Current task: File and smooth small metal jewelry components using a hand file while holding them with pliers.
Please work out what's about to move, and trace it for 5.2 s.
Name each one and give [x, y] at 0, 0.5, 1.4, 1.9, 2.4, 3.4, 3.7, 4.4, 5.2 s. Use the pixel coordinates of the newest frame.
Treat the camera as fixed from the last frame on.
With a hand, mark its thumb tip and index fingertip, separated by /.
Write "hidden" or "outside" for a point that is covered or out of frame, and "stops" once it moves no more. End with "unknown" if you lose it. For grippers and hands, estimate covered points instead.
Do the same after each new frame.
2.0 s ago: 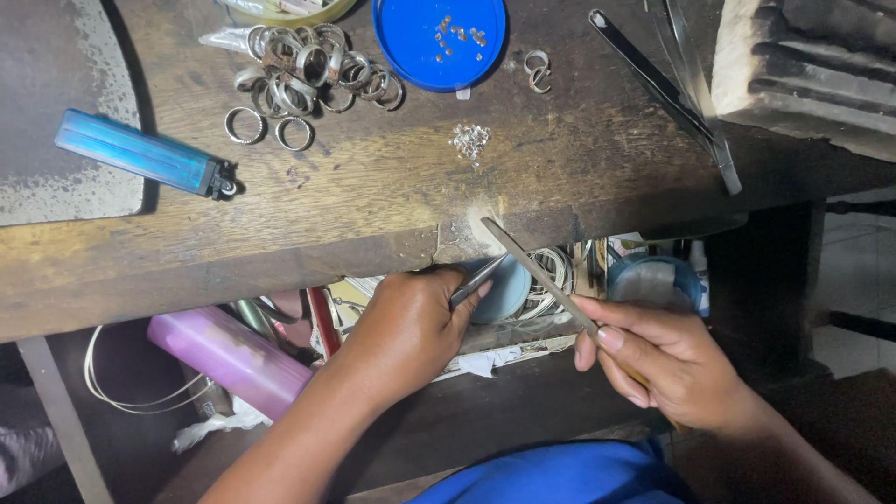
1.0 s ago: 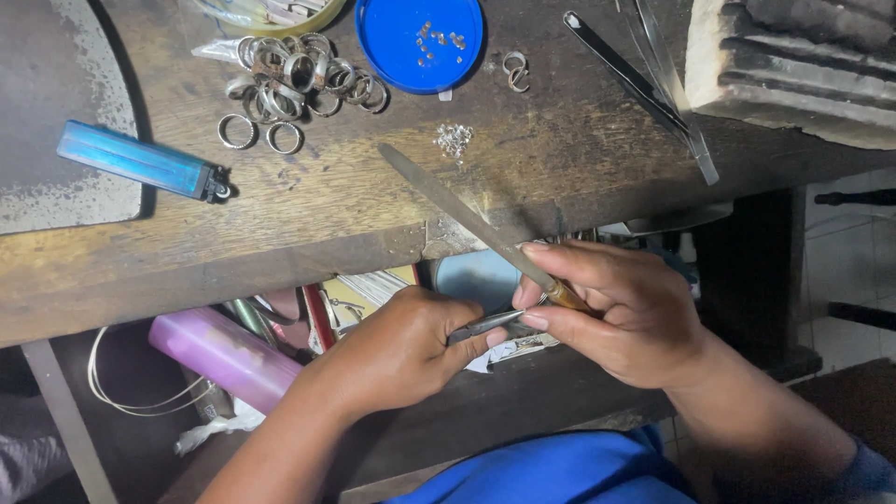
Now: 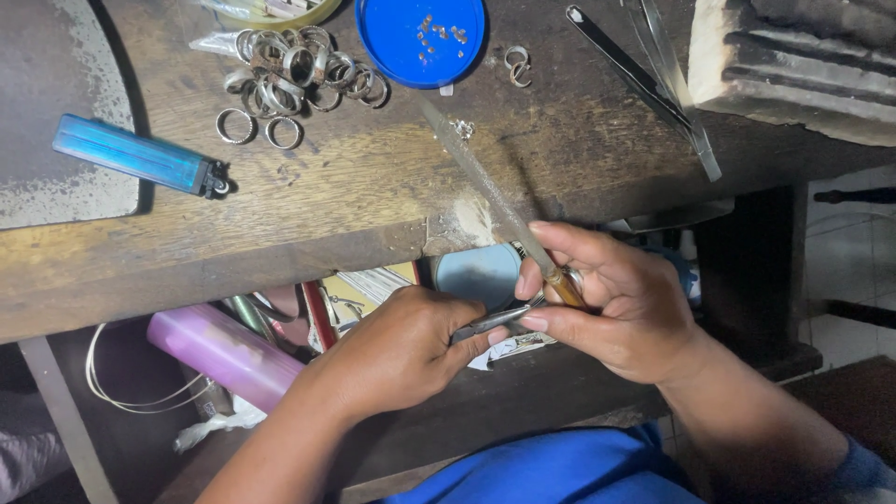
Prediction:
flat hand file with wooden handle: [526, 238] [531, 239] [541, 224] [574, 313] [538, 301] [532, 294] [532, 295] [530, 296] [522, 244]
needle-nose metal pliers: [483, 325] [485, 324] [480, 309] [466, 280] [462, 280] [461, 283] [464, 282] [461, 282] [475, 323]
left hand: [504, 338]/[480, 342] [505, 338]/[467, 348] [500, 316]/[451, 348] [485, 289]/[448, 324] [482, 287]/[443, 324] [483, 288]/[447, 332] [486, 290]/[447, 332] [485, 293]/[442, 333] [497, 336]/[448, 354]
right hand: [531, 327]/[539, 229] [536, 321]/[546, 232] [543, 299]/[553, 212] [603, 339]/[575, 287] [559, 324]/[534, 275] [555, 320]/[532, 271] [554, 320]/[531, 269] [552, 321]/[528, 270] [531, 318]/[540, 236]

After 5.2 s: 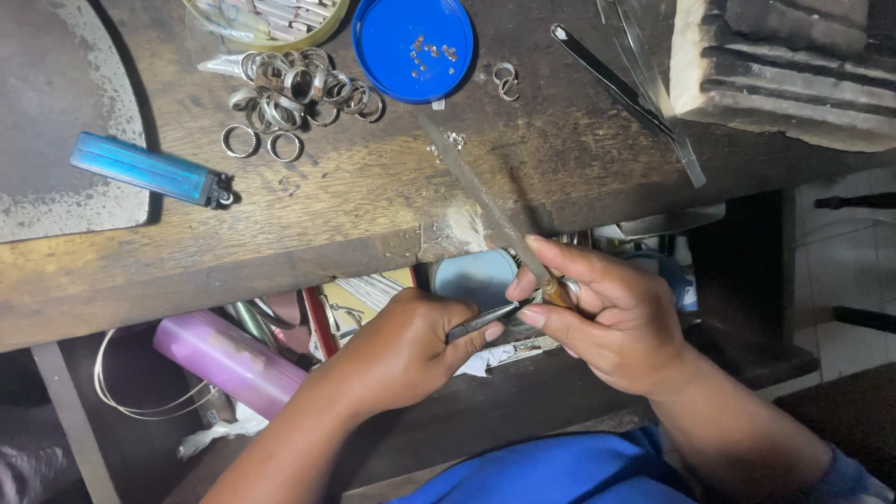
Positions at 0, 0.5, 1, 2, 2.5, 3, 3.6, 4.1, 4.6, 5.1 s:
flat hand file with wooden handle: [521, 246] [515, 259] [513, 254] [547, 283] [541, 299] [543, 298] [569, 290] [569, 308] stops
needle-nose metal pliers: [477, 322] [478, 333] [478, 332] [459, 288] [461, 286] stops
left hand: [499, 334]/[452, 353] [503, 348]/[451, 363] [500, 345]/[464, 356] [476, 294]/[442, 324] [468, 285]/[447, 326] [478, 293]/[436, 327] [473, 294]/[446, 320] [477, 293]/[449, 322] [481, 294]/[447, 327] [482, 293]/[445, 330]
right hand: [531, 316]/[537, 238] [524, 324]/[540, 259] [524, 324]/[538, 255] [567, 319]/[551, 262] [561, 312]/[530, 279] [565, 316]/[536, 274] [598, 314]/[572, 268] [599, 326]/[570, 285] [595, 335]/[565, 297] [590, 336]/[562, 297]

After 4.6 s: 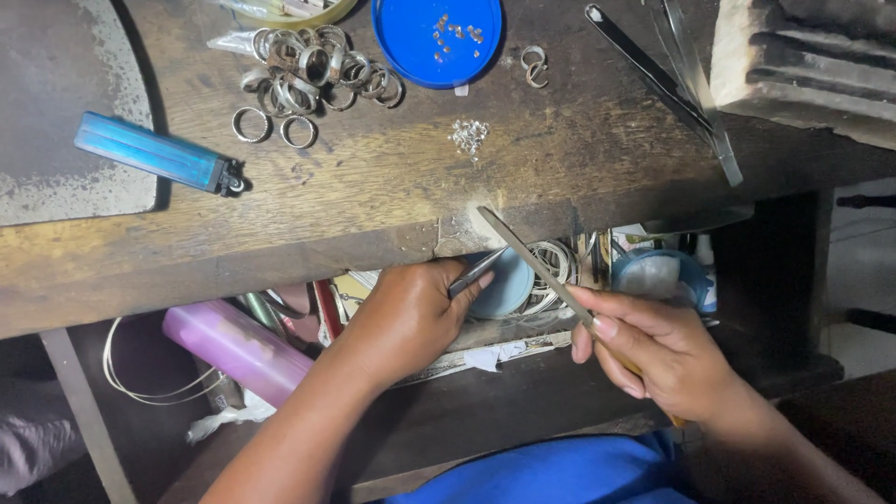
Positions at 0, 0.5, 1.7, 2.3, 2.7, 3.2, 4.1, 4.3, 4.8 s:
flat hand file with wooden handle: [574, 305] [573, 305] [538, 264] [506, 260] [513, 252] [515, 248] [540, 220] [566, 276] [552, 301]
needle-nose metal pliers: [473, 274] [472, 274] [470, 277] [479, 324] [481, 322] [482, 322] [475, 289] [464, 278] [467, 278]
left hand: [487, 282]/[451, 314] [488, 281]/[449, 318] [488, 286]/[446, 322] [506, 337]/[454, 348] [505, 338]/[466, 346] [506, 335]/[465, 345] [492, 300]/[452, 329] [481, 285]/[440, 323] [483, 286]/[438, 324]
right hand: [604, 328]/[574, 288] [598, 329]/[571, 288] [570, 289]/[537, 243] [528, 319]/[527, 254] [529, 321]/[532, 248] [531, 324]/[531, 241] [546, 292]/[550, 208] [583, 312]/[566, 248] [569, 319]/[543, 271]

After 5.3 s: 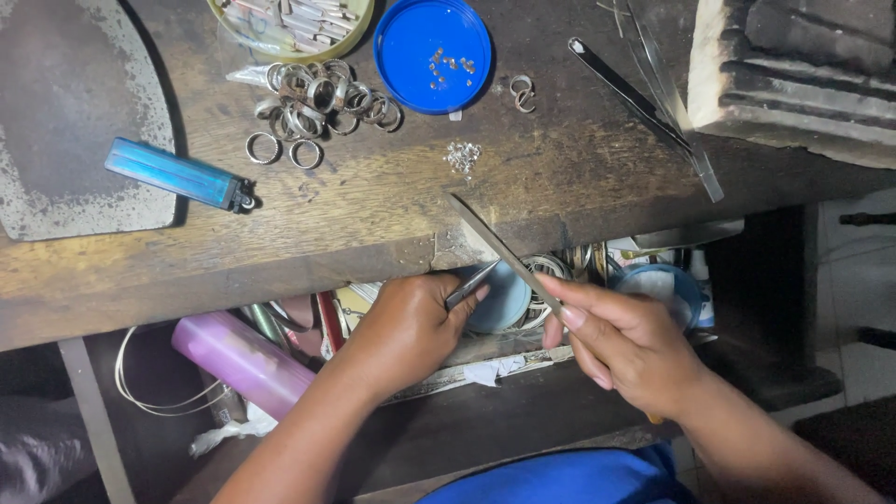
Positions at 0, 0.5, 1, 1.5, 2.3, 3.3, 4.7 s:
flat hand file with wooden handle: [549, 300] [554, 250] [526, 260] [531, 259] [567, 323] [530, 307] [547, 254]
needle-nose metal pliers: [469, 286] [484, 319] [487, 335] [488, 331] [475, 287] [470, 284] [498, 343]
left hand: [484, 294]/[441, 330] [500, 331]/[462, 346] [513, 349]/[466, 357] [511, 342]/[466, 351] [490, 292]/[460, 329] [488, 289]/[477, 326] [525, 364]/[468, 380]
right hand: [570, 319]/[543, 275] [556, 320]/[564, 237] [536, 334]/[545, 257] [536, 330]/[549, 255] [593, 347]/[566, 300] [548, 331]/[527, 285] [546, 330]/[551, 238]

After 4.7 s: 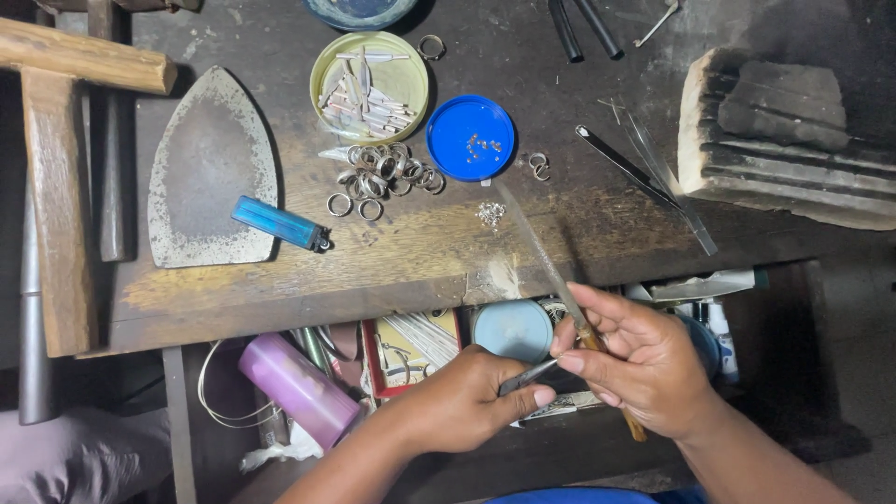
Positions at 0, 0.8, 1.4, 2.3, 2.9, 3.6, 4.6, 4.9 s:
flat hand file with wooden handle: [567, 298] [574, 302] [568, 299] [566, 302] [567, 301] [582, 364] [581, 357] [573, 351]
needle-nose metal pliers: [525, 377] [525, 381] [525, 373] [523, 376] [524, 376] [496, 335] stops
left hand: [549, 396]/[498, 409] [551, 397]/[515, 412] [545, 386]/[506, 408] [544, 389]/[505, 401] [544, 385]/[504, 400] [512, 342]/[480, 375] [502, 335]/[478, 380] [502, 335]/[478, 380]
right hand: [568, 366]/[570, 284] [568, 373]/[583, 291] [568, 370]/[580, 293] [568, 367]/[581, 298] [570, 365]/[581, 295] [606, 383]/[578, 342] [608, 371]/[574, 343] [599, 360]/[563, 333]

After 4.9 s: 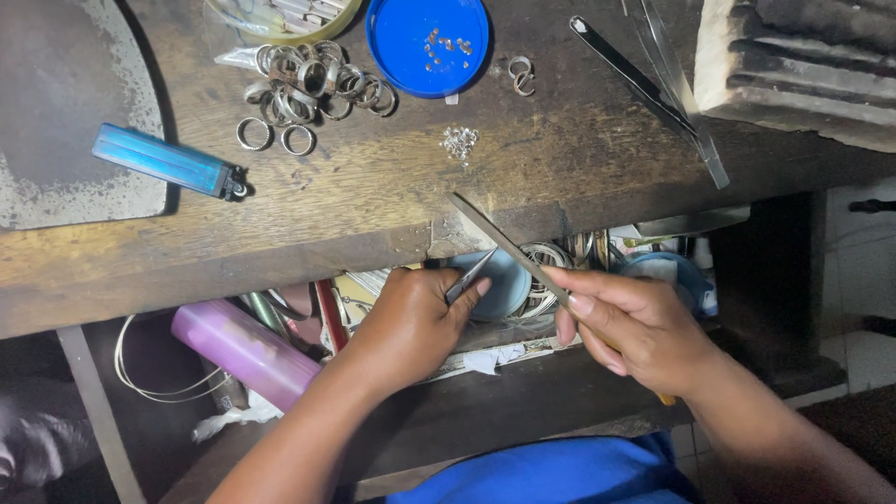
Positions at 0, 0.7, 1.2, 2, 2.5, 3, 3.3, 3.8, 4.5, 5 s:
flat hand file with wooden handle: [557, 291] [555, 287] [564, 295] [605, 310] [576, 311] [563, 299] [577, 316] [579, 314] [514, 247] [527, 251]
needle-nose metal pliers: [468, 277] [470, 277] [471, 276] [473, 276] [471, 278] [471, 278] [473, 279] [471, 282] [485, 323] [486, 329]
left hand: [477, 277]/[451, 328] [488, 285]/[443, 323] [490, 284]/[442, 323] [491, 286]/[443, 323] [480, 281]/[453, 331] [491, 286]/[441, 324] [490, 290]/[442, 326] [487, 290]/[440, 328] [501, 337]/[453, 357] [508, 345]/[476, 354]
right hand: [585, 300]/[546, 272] [577, 303]/[547, 263] [586, 313]/[557, 271] [633, 332]/[604, 291] [603, 324]/[567, 293] [583, 316]/[553, 275] [601, 336]/[570, 298] [605, 333]/[580, 291] [538, 324]/[527, 243] [537, 321]/[545, 249]

